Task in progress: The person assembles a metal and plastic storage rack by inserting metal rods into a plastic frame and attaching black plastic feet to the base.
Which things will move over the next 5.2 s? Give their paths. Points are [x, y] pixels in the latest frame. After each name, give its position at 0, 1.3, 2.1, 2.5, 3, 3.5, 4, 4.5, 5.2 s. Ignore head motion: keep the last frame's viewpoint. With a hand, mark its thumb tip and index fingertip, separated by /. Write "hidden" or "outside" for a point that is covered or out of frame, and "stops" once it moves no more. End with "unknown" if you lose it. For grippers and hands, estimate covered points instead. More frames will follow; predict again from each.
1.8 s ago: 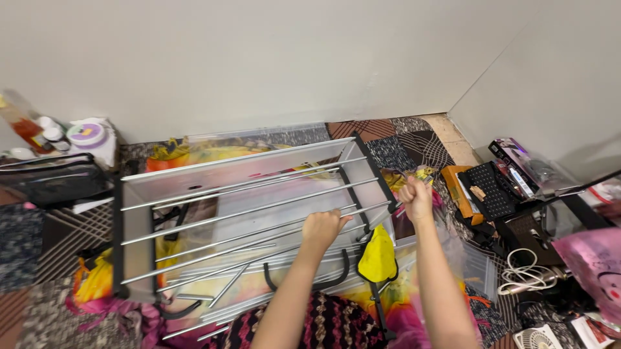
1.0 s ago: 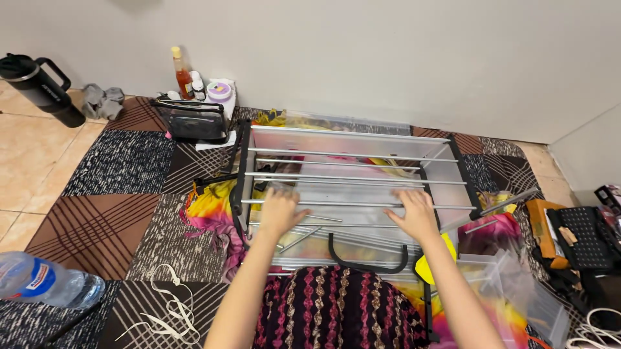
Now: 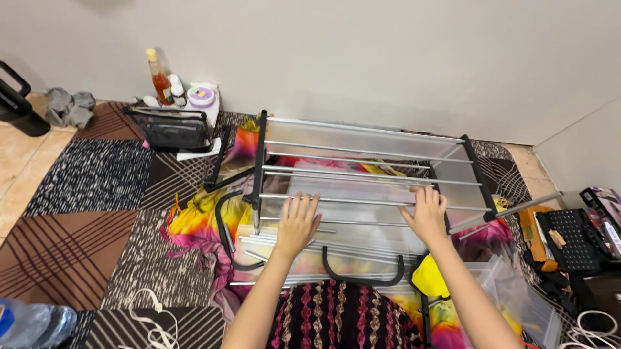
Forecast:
metal and plastic storage rack: [367, 179] [383, 187] [383, 187] [383, 187] [383, 187] [383, 187] [385, 190] [383, 183] [391, 188]
short metal tube: hidden [295, 241] [256, 189] [256, 187] [257, 184] [256, 186] [258, 193] [255, 199] hidden
left hand: [319, 217]/[315, 200] [293, 254]/[290, 245] [257, 197]/[252, 188] [258, 197]/[252, 189] [259, 198]/[253, 189] [259, 198]/[255, 190] [261, 201]/[258, 195] [263, 209]/[244, 192] [267, 210]/[263, 204]
right hand: [402, 209]/[412, 196] [302, 244]/[301, 236] [261, 186]/[261, 174] [259, 185]/[259, 169] [259, 185]/[258, 174] [256, 189]/[252, 176] [261, 193]/[264, 185] [266, 184]/[264, 172] [265, 197]/[269, 194]

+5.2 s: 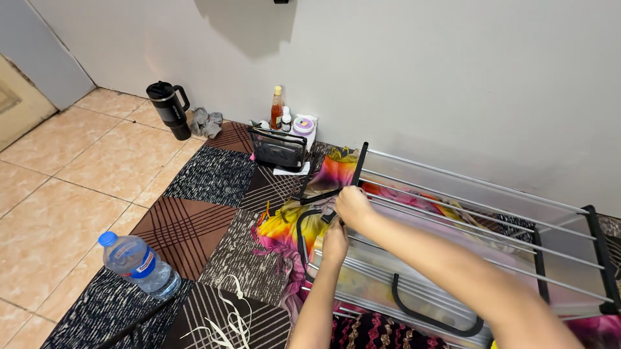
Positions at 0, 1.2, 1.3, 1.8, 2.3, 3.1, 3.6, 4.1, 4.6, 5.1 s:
metal and plastic storage rack: [471, 238] [473, 237] [473, 236] [476, 234] [472, 229] [461, 225] [462, 220] [462, 211] stops
short metal tube: hidden [348, 212] [347, 211] [364, 190] [360, 203] [346, 198] [344, 201] [350, 199] stops
left hand: [344, 225]/[341, 220] [348, 226]/[343, 219] [347, 226]/[341, 219] [376, 207]/[362, 191] [374, 199]/[361, 216] [363, 189]/[353, 210] [364, 198]/[356, 209] [377, 261]/[375, 258] [373, 251]/[375, 239] [375, 247]/[373, 238]
right hand: [349, 213]/[353, 211] [365, 167]/[361, 195] [367, 168]/[358, 195] [409, 212]/[416, 217] [414, 224]/[417, 240] [407, 221]/[411, 238] [407, 217]/[410, 232] [416, 276]/[415, 274] [405, 255]/[405, 247] [397, 251]/[398, 245]

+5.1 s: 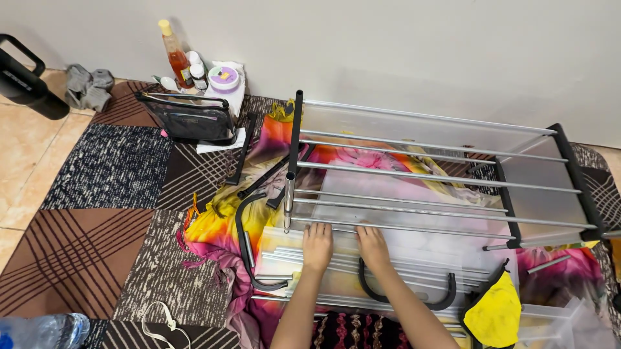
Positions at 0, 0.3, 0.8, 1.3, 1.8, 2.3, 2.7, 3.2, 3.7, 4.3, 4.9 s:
metal and plastic storage rack: [432, 176] [432, 176] [436, 198] [455, 228] [456, 224] [457, 228] [448, 230] [442, 230] [445, 231] [447, 231] [442, 231]
short metal tube: [611, 234] [611, 234] outside outside hidden hidden hidden hidden hidden hidden hidden
short metal tube: [289, 194] [289, 194] [304, 195] [346, 312] [354, 325] [358, 343] outside stops
short metal tube: [343, 231] [354, 247] [389, 224] [425, 282] [320, 181] [301, 182] [315, 150] [281, 135] [283, 152] [288, 154] [297, 158]
left hand: [330, 236]/[328, 225] [316, 252]/[302, 254] [309, 225]/[303, 215] [297, 237]/[285, 217] [317, 229]/[306, 208] [298, 193]/[287, 170] [308, 172]/[306, 159] [294, 146]/[298, 154] [299, 144]/[294, 173] [301, 149]/[298, 178] [312, 152]/[304, 170]
right hand: [356, 236]/[358, 230] [371, 256]/[374, 252] [398, 242]/[408, 225] [434, 292]/[434, 276] [343, 174]/[333, 166] [326, 174]/[313, 163] [367, 171]/[372, 156] [365, 181]/[367, 175] stops

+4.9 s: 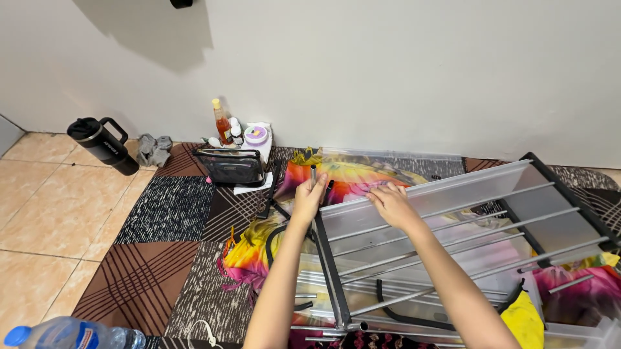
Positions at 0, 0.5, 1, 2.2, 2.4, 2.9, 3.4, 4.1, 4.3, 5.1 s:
metal and plastic storage rack: [451, 242] [455, 240] [450, 238] [450, 239] [450, 238] [457, 239] [458, 237] [458, 215] [434, 194] [397, 195]
short metal tube: hidden hidden hidden hidden hidden hidden outside outside outside [589, 219]
short metal tube: [356, 327] [356, 327] [356, 327] [356, 327] [356, 327] [356, 327] [366, 325] [350, 239] [300, 203] [273, 192]
short metal tube: [313, 179] [318, 175] [315, 173] [311, 179] [311, 178] [314, 180] [319, 179] [332, 124] [307, 98] [294, 106]
left hand: [325, 175]/[320, 189] [328, 162]/[326, 186] [328, 168]/[319, 186] [326, 178]/[312, 190] [327, 180]/[312, 190] [316, 185]/[315, 176] [355, 324]/[336, 284] [348, 251]/[352, 247] [308, 214]/[314, 206] [296, 217]/[263, 207]
right hand: [370, 197]/[370, 192] [371, 194]/[371, 189] [370, 193]/[371, 188] [369, 195]/[370, 191] [369, 194]/[370, 191] [373, 194]/[374, 189] [470, 222]/[462, 202] [524, 217]/[532, 212] [498, 196]/[507, 190] [468, 210]/[477, 193]

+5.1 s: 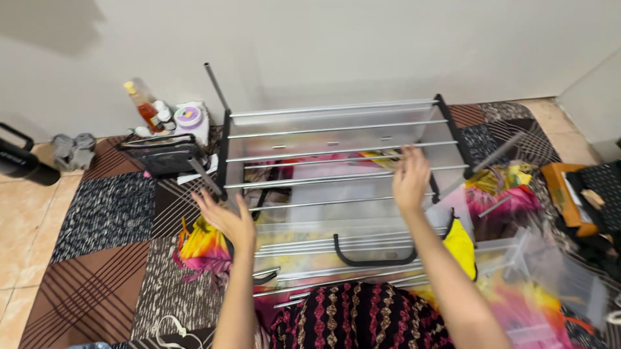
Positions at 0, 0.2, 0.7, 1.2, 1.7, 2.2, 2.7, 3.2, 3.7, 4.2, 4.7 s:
metal and plastic storage rack: [340, 160] [340, 163] [340, 163] [340, 163] [340, 163] [340, 163] [322, 177] [315, 182] [317, 184] [323, 189] [318, 183]
short metal tube: [498, 152] [507, 157] [507, 157] [507, 157] [507, 157] [507, 157] [497, 175] [489, 238] [492, 235] stops
short metal tube: [206, 177] [221, 180] [221, 180] [221, 180] [221, 180] [221, 180] [178, 165] [164, 199] [170, 199] [178, 175] [188, 173]
short metal tube: [216, 86] [232, 88] [232, 88] [232, 88] [232, 88] [232, 88] [220, 92] [201, 94] [202, 98] [222, 92] [219, 89]
short metal tube: [495, 206] [495, 206] [495, 206] [495, 206] [505, 204] [531, 208] [542, 186] [505, 122] [484, 117] [470, 129] [476, 121]
left hand: [240, 198]/[203, 195] [304, 216]/[276, 202] [429, 242]/[431, 216] [480, 240]/[477, 219] [481, 228]/[473, 207] [447, 175]/[441, 160] [397, 191]/[387, 187] [389, 228]/[380, 220] [390, 225]/[379, 222] [394, 226]/[378, 229] [445, 153]/[430, 135]
right hand: [399, 162]/[405, 145] [401, 203]/[408, 181] [471, 222]/[482, 205] [484, 219]/[491, 210] [491, 218]/[496, 211] [547, 204]/[551, 208] [566, 194]/[565, 189] [534, 114]/[533, 112] [500, 107]/[503, 107] [475, 113]/[483, 114] [485, 108]/[492, 92]

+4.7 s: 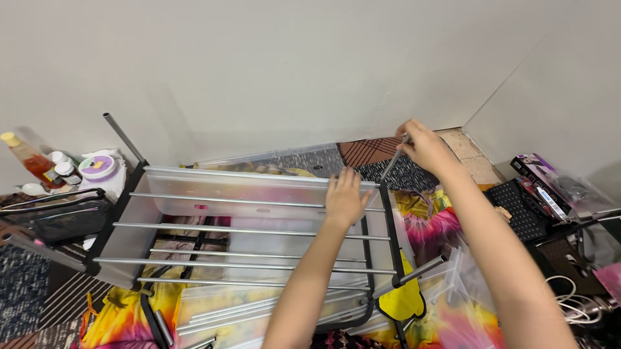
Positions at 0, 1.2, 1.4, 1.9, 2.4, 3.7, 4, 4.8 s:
metal and plastic storage rack: [252, 231] [252, 233] [255, 235] [250, 235] [241, 243] [245, 242] [256, 244] [274, 227]
short metal tube: [422, 269] [422, 269] [422, 269] [422, 269] [422, 269] [422, 269] [427, 278] [426, 331]
short metal tube: [47, 252] [47, 252] [47, 252] [47, 252] [47, 252] hidden [79, 260] [43, 214]
short metal tube: [124, 138] [124, 138] [124, 138] [124, 138] [124, 138] [124, 138] [147, 149] [127, 92]
short metal tube: [393, 160] [392, 161] [397, 158] [397, 160] [403, 154] [399, 156] [398, 171] [429, 183]
left hand: [371, 190]/[356, 174] [362, 193]/[346, 177] [364, 194]/[347, 178] [363, 195]/[347, 179] [417, 150]/[405, 140] [413, 156]/[400, 161] [353, 183]/[340, 175] [234, 253]/[178, 244]
right hand: [398, 147]/[401, 134] [387, 135]/[386, 141] [406, 145]/[412, 127] [431, 134]/[418, 134] [393, 211]/[387, 214] [416, 227]/[402, 230] [421, 267]/[405, 261] [396, 202]/[403, 190]

